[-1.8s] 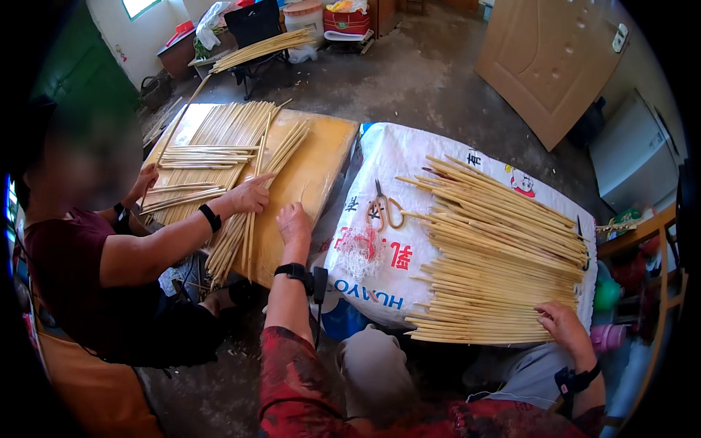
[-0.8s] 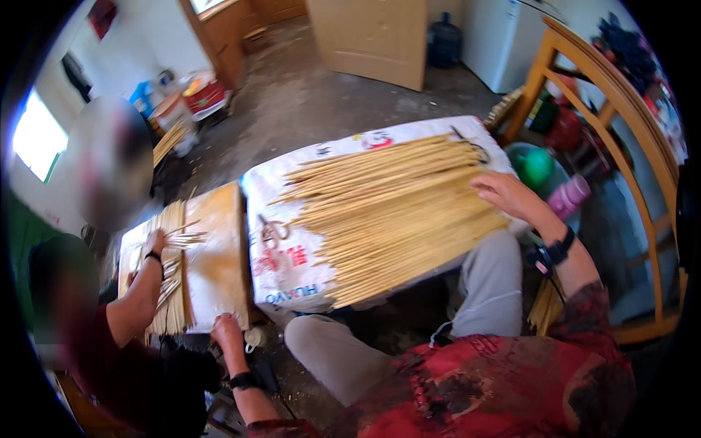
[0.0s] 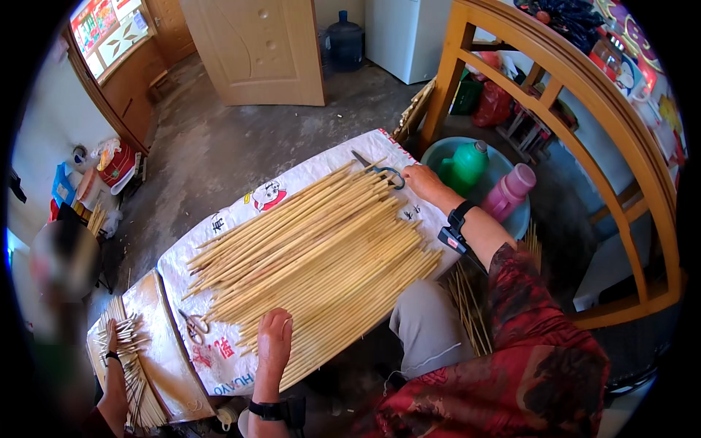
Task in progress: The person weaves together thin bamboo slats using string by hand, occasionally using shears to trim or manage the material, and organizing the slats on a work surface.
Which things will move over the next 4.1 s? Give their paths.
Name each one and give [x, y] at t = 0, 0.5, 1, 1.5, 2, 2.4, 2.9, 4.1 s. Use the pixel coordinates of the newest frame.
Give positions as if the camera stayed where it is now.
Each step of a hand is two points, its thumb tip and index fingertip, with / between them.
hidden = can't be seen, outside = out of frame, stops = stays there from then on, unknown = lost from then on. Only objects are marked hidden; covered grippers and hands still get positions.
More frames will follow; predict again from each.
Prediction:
woven bamboo slat mat: [334, 290] [334, 290] [334, 290] [334, 290] [334, 290] [323, 306] [317, 306] [203, 267]
blue-handled scissors: [380, 172] [396, 174] [431, 199] stops
left hand: [292, 322]/[291, 318] [281, 306]/[264, 285] [280, 305]/[266, 286] [281, 303]/[269, 285] [345, 358]/[336, 329] [330, 354]/[327, 335] [293, 358]/[292, 344] [256, 327]/[264, 301]
right hand: [406, 179]/[404, 177] [419, 181]/[416, 175] [451, 213]/[450, 205] [342, 228]/[335, 226] [314, 257]/[304, 252] [344, 291]/[327, 279] [367, 296]/[356, 290] [302, 225]/[292, 206]

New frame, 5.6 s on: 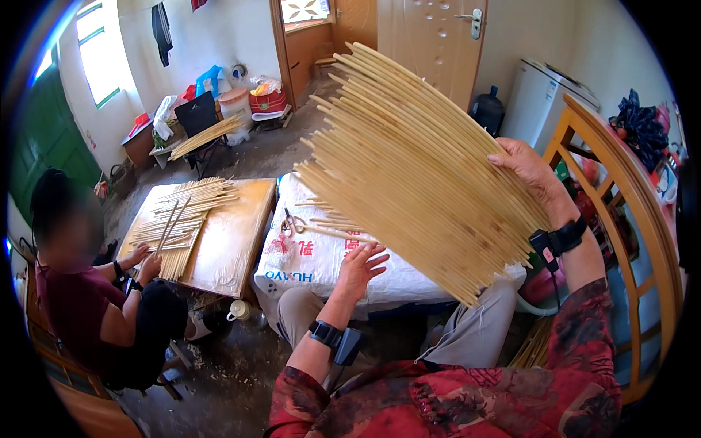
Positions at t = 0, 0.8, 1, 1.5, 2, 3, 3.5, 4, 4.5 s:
woven bamboo slat mat: [422, 175] [430, 171] [425, 174] [434, 161] [404, 134] [337, 258] [316, 314] [306, 325] [304, 326]
blue-handled scissors: [500, 240] [500, 240] [500, 240] [500, 240] [500, 240] [500, 240] [499, 240] [499, 239] [512, 230]
left hand: [365, 244]/[372, 242] [335, 183]/[340, 174] [330, 191]/[332, 182] [325, 205]/[334, 206] [338, 218]/[358, 220] [296, 274]/[323, 269] [288, 323]/[316, 317] [306, 298]/[335, 291] [305, 297]/[333, 299]
right hand: [489, 158]/[481, 153] [524, 147]/[514, 140] [516, 153]/[508, 145] [486, 136]/[481, 132] [460, 109]/[454, 102] [383, 309]/[376, 293] [485, 238]/[482, 232] [501, 249]/[505, 238] [511, 237]/[512, 225]

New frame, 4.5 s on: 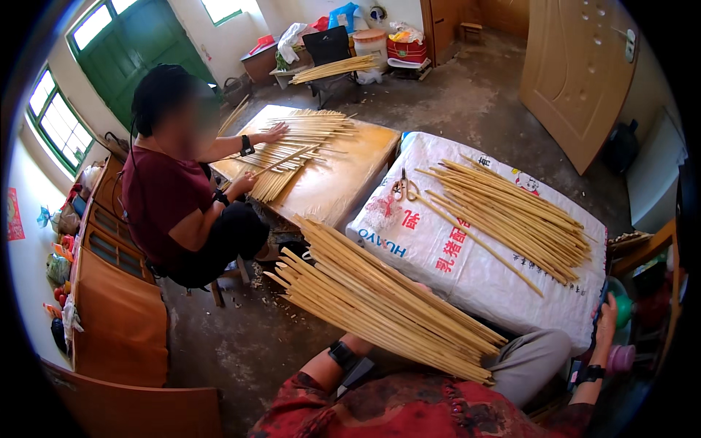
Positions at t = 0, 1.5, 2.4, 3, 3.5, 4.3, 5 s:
woven bamboo slat mat: [378, 304] [364, 307] [328, 333] [319, 333] [319, 332] [327, 337] [315, 331]
blue-handled scissors: [603, 296] [495, 310] [436, 284] [365, 224] [370, 221] [345, 218] [336, 197]
left hand: [393, 277]/[419, 292] [374, 281]/[405, 297] [321, 287]/[341, 309] [321, 290]/[338, 312] [324, 291]/[341, 313] [315, 292]/[335, 315] [322, 293]/[340, 317]
right hand: [600, 304]/[606, 291] [503, 320]/[499, 309] [452, 296]/[447, 282] [390, 234]/[389, 223] [387, 228]/[386, 220] [349, 227]/[354, 220] [353, 214]/[364, 202]

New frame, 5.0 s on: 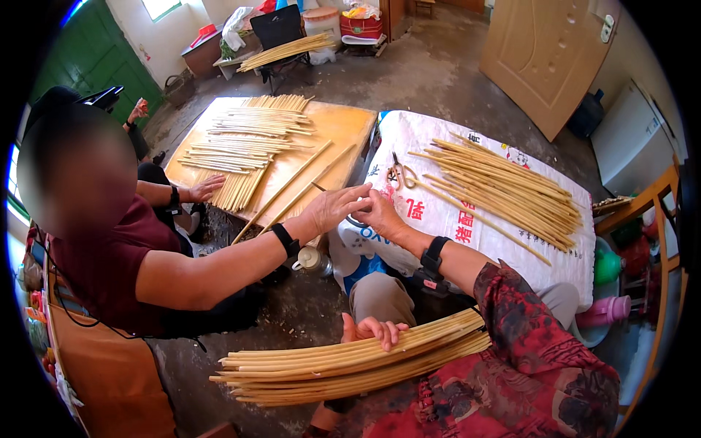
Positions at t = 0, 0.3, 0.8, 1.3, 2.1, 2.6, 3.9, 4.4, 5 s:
woven bamboo slat mat: [356, 364] [360, 363] [368, 314] [335, 269] [233, 215] [233, 215] hidden hidden hidden
blue-handled scissors: [329, 195] [276, 183] [276, 183] [276, 183] hidden hidden hidden hidden hidden
pile of loose bamboo slats: [502, 192] [502, 192] [502, 192] [502, 192] [502, 192] [502, 192] [503, 204] stops
left hand: [343, 314]/[378, 339] [343, 312]/[378, 337] [371, 263]/[403, 273] [289, 292]/[310, 273] [293, 271]/[311, 257] [442, 220]/[446, 221] [495, 240]/[504, 222] [502, 242]/[510, 226] [506, 243]/[514, 227]
right hand: [350, 212]/[358, 195] [346, 200]/[344, 177] [479, 322]/[469, 286] [427, 278]/[415, 261] [383, 213]/[366, 198] [522, 267]/[518, 260] [515, 186]/[519, 176] [522, 200]/[524, 187] [523, 181]/[519, 176]

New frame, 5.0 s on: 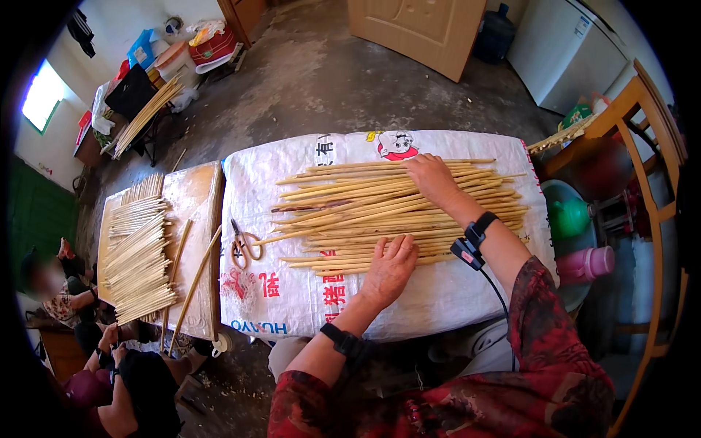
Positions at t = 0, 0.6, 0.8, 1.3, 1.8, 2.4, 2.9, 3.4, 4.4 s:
pile of loose bamboo slats: [396, 216] [396, 229] [395, 229] [397, 226] [405, 219] [397, 221] [400, 230] stops
left hand: [409, 268]/[414, 246] [399, 275]/[404, 259] [398, 275]/[404, 258] [398, 275]/[405, 257] [399, 281]/[405, 258] [396, 278]/[405, 259] [397, 286]/[404, 267] stops
right hand: [413, 173]/[406, 167] [409, 195]/[407, 193] [409, 190]/[406, 188] [406, 182]/[401, 177] [394, 182]/[389, 181] [387, 178]/[382, 172] [409, 212]/[400, 205] [410, 207]/[402, 200] [398, 201]/[396, 198]

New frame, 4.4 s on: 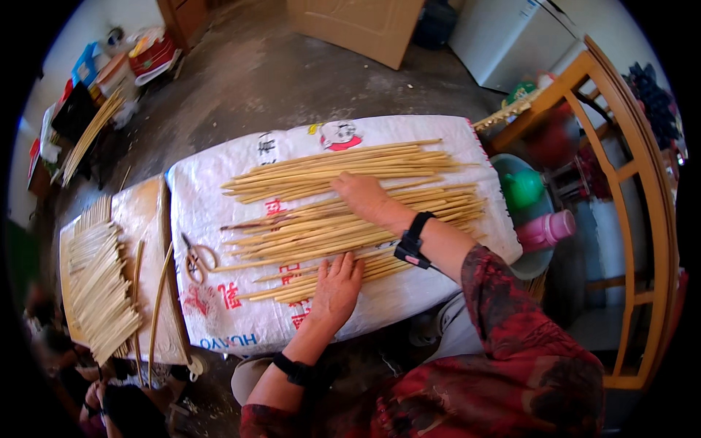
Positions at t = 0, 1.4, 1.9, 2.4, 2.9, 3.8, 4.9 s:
pile of loose bamboo slats: [353, 219] [349, 218] [348, 217] [355, 217] [350, 218] [358, 216] [357, 202]
left hand: [355, 282]/[359, 261] [352, 280]/[358, 259] [354, 282]/[358, 261] [355, 284]/[358, 263] [355, 279]/[359, 260] [348, 284]/[351, 261] [342, 251]/[340, 234]
right hand: [345, 192]/[342, 190] [362, 185]/[360, 182] [362, 204]/[363, 202] [356, 200]/[356, 201] [372, 185]/[366, 184] [372, 192]/[370, 191] [320, 203]/[317, 192]

